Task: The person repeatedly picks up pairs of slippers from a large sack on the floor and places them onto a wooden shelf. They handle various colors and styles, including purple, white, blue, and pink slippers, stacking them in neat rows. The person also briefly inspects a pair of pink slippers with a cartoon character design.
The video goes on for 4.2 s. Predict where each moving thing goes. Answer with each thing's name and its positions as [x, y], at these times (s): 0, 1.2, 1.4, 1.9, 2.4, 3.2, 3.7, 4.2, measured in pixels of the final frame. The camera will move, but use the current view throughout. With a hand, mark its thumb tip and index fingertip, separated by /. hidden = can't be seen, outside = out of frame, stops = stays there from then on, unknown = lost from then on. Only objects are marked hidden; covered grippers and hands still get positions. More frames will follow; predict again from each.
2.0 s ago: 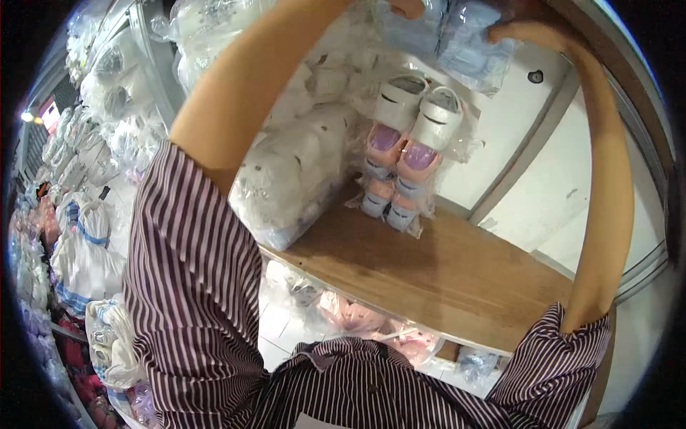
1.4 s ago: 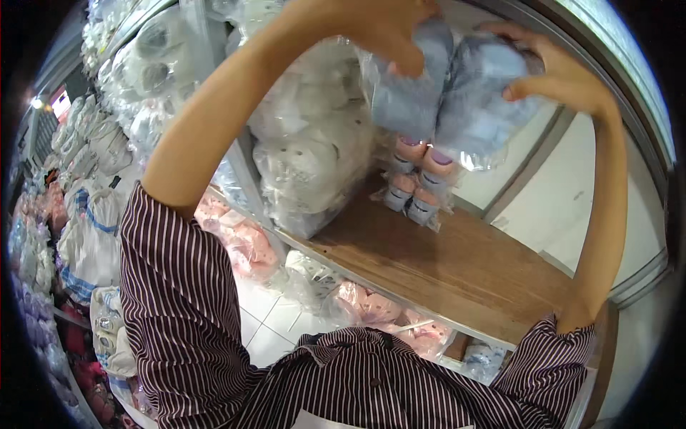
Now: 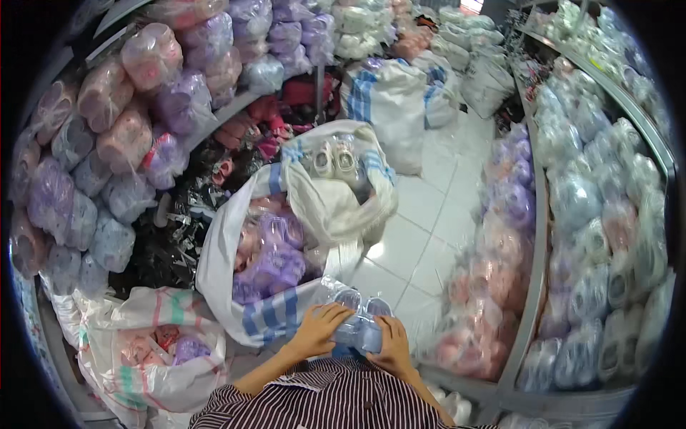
bagged light blue slippers: [358, 322] [345, 185] [340, 178] [351, 181] [367, 184] [346, 198] hidden hidden
white woven sack with blue stripes: [338, 193] [338, 193] [338, 193] [337, 182] [347, 167] [352, 186] stops
left hand: [334, 340]/[352, 310] [331, 190]/[345, 171] [328, 185]/[333, 164] [349, 197]/[349, 173] [389, 203]/[392, 193] [335, 296]/[337, 278] [299, 327]/[300, 320] [386, 369]/[390, 365]
right hand: [368, 350]/[377, 317] [374, 201]/[364, 207] [362, 203]/[352, 214] [369, 215]/[364, 221] [407, 182]/[399, 179] [340, 281]/[343, 276] [366, 392]/[366, 394] [354, 420]/[353, 416]

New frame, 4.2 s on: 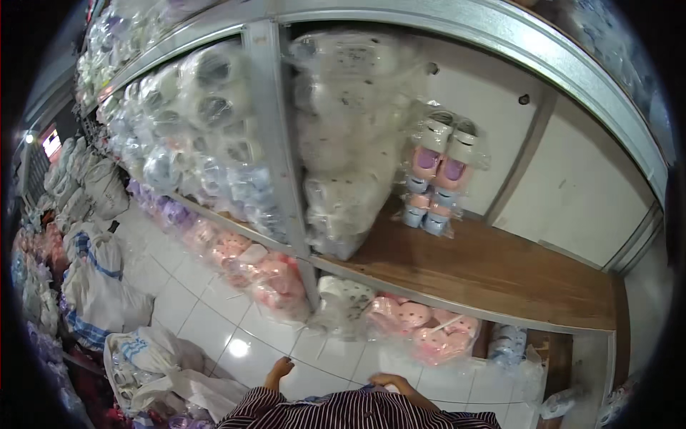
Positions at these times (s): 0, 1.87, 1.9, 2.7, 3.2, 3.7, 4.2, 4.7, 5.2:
bagged white slippers: [450, 137] [430, 128] [427, 131] [247, 253] [112, 343] [136, 407] [139, 406] [128, 373] [115, 407]
white woven sack with blue stripes: [155, 370] [155, 370] [155, 370] [155, 370] [155, 370] [155, 370] [155, 370] [138, 378] [138, 384]
left hand: [296, 365]/[293, 360] [396, 121]/[418, 91] [393, 126]/[416, 94] [187, 303]/[186, 228] [116, 388]/[89, 348] outside/[112, 409] [134, 421]/[115, 405] [125, 379]/[110, 376] [143, 376]/[147, 376]
right hand: [369, 378]/[366, 379] [466, 126]/[450, 96] [464, 131]/[447, 101] [259, 232]/[230, 205] [121, 344]/[95, 323] [140, 402]/[114, 390] [162, 397]/[141, 371] [117, 310]/[120, 313] [116, 326]/[118, 319]

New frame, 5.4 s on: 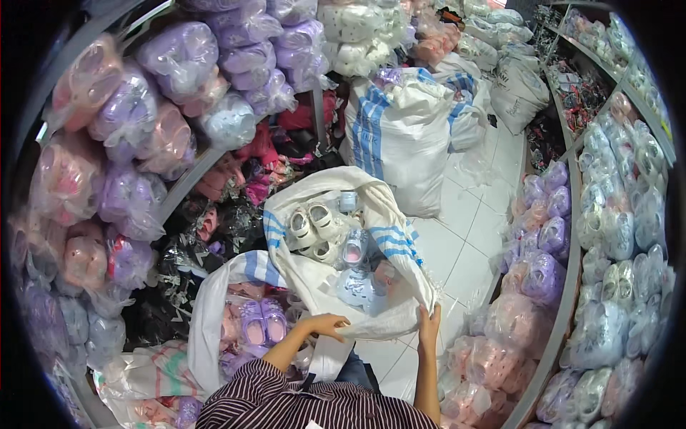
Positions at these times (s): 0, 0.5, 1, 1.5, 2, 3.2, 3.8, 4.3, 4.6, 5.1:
white woven sack with blue stripes: [349, 255] [342, 255] [350, 240] stops
left hand: [346, 336]/[349, 322] [327, 357]/[330, 333] [286, 413]/[293, 403] [316, 398]/[321, 387] outside unknown
right hand: [420, 307]/[431, 299] [377, 351]/[398, 340] [331, 423]/[340, 418] outside outside unknown

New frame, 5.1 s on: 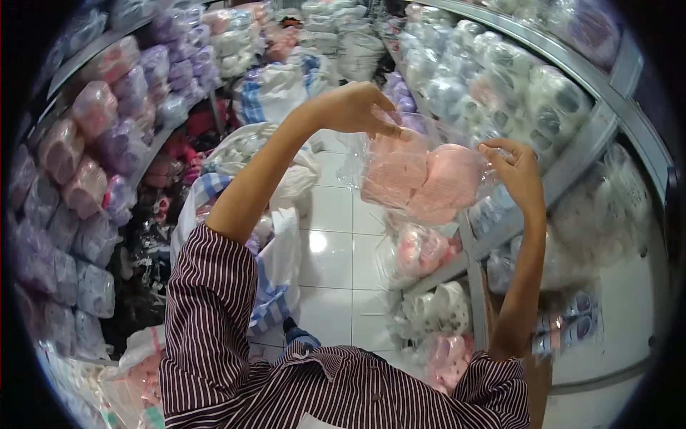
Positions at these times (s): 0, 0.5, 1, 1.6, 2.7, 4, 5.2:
bagged pink slippers with purple insoles: [422, 178] [251, 160] [230, 224] [235, 220] stops
bagged blue slippers with pink insoles: [577, 319] [577, 319] [577, 319] [577, 319] [577, 319] [580, 317] [618, 322]
left hand: [402, 138]/[394, 123] [234, 164]/[230, 152] [223, 245]/[222, 235] [291, 292]/[294, 279] [547, 322]/[563, 306] [558, 312]/[577, 304] [612, 294]/[627, 283]
right hand: [487, 149]/[484, 146] [283, 144]/[282, 143] [260, 253]/[256, 233] [344, 312]/[347, 308] [554, 347]/[572, 353] [560, 335]/[581, 324] [626, 344]/[637, 313]

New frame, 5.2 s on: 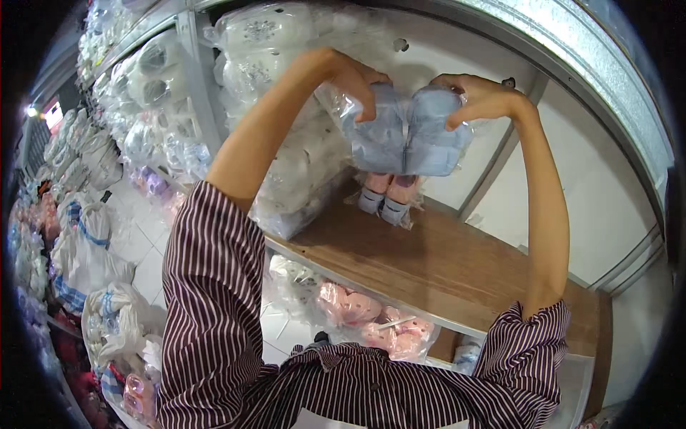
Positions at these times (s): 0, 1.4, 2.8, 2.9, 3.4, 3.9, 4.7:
bagged blue slippers with pink insoles: [407, 131] [142, 332] [112, 330] stops
left hand: [358, 123]/[385, 88] [160, 362]/[144, 338] [156, 345]/[145, 340] [167, 347]/[154, 341] [229, 400]/[229, 396] [233, 377]/[235, 373] [367, 192]/[371, 162]
right hand: [455, 130]/[435, 93] [179, 337]/[154, 322] [155, 335]/[144, 332] [165, 335]/[153, 332] [261, 331]/[266, 324] [322, 374]/[325, 373] [402, 208]/[416, 184]

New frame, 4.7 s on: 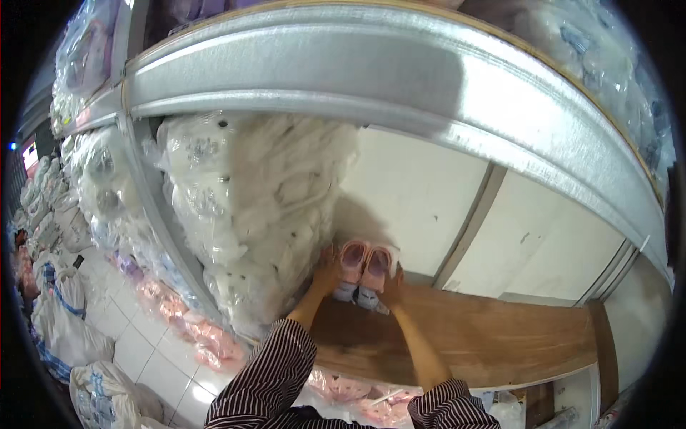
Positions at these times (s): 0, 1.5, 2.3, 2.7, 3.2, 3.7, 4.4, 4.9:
bagged pink slippers: [364, 265] [387, 262] [382, 240] [369, 247] [336, 297] [262, 347] [83, 365] [89, 404]
left hand: [339, 277]/[340, 248] [348, 280]/[356, 259] [356, 237]/[369, 215] [339, 240]/[353, 210] [300, 281]/[317, 244] [229, 338]/[236, 288] [95, 382]/[78, 347] [114, 427]/[97, 411]
right hand: [376, 290]/[387, 264] [373, 293]/[379, 269] [402, 237]/[396, 215] [393, 235]/[386, 212] [370, 272]/[362, 244] [303, 303]/[287, 271] [105, 351]/[87, 327] [111, 401]/[96, 394]

